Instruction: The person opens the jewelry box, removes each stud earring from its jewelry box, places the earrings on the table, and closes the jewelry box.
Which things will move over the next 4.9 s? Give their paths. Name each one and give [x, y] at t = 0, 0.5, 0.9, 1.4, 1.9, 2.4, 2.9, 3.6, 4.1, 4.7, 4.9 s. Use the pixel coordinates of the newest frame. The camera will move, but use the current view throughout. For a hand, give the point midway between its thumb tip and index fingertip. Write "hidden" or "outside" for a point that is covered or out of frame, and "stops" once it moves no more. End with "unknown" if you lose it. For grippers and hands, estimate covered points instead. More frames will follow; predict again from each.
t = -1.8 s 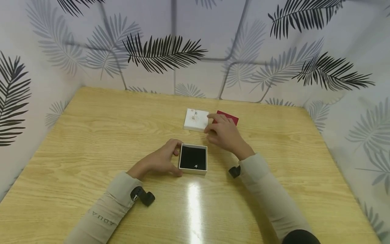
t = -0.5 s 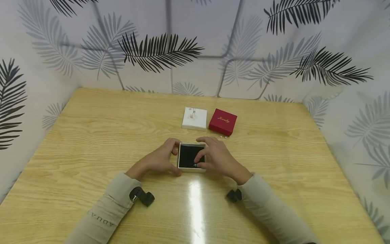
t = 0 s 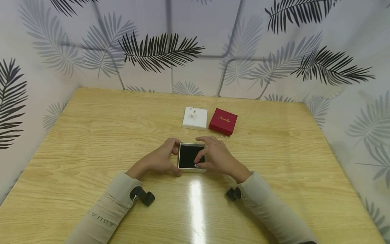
small star stud earring: [196, 165] [195, 164] [195, 165] [196, 166] [196, 165] [197, 161] [202, 156] [204, 150] [205, 147] [207, 145] [207, 144]
right hand: [197, 162] [197, 163] [198, 163] [198, 164] [199, 162] [200, 158] [205, 154] [206, 148] [207, 146] [208, 143] [208, 143]

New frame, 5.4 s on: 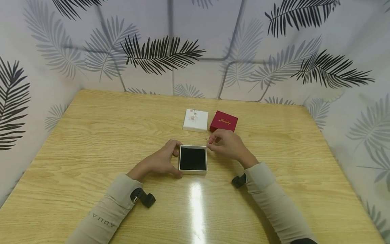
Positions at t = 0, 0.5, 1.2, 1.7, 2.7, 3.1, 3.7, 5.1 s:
right hand: [209, 143] [209, 143] [209, 141] [210, 141] [214, 135] [212, 132] [204, 125] [193, 118]

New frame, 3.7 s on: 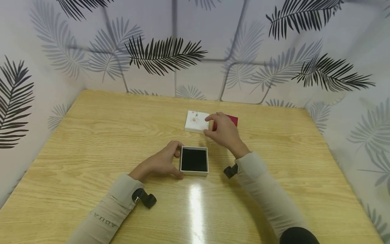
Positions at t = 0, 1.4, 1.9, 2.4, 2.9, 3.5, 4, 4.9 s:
right hand: [206, 126] [195, 119] [193, 120] [191, 120] [191, 120] stops

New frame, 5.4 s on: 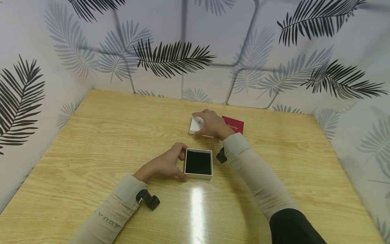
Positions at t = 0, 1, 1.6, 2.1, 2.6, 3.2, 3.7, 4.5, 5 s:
white box lid with floral print: [201, 126] [202, 128] [203, 130] [204, 136] [204, 141] [203, 145] [202, 148] [202, 153] [201, 157]
right hand: [194, 124] [195, 125] [198, 130] [197, 136] [198, 141] [196, 144] [196, 147] [196, 154] [194, 157]

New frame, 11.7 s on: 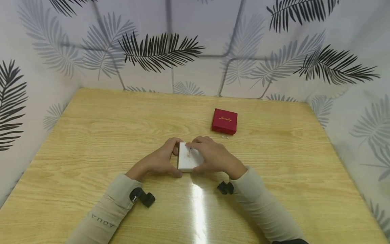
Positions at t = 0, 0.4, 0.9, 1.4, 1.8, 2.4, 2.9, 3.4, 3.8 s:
right hand: [190, 155] [192, 155] [196, 154] [198, 155] stops

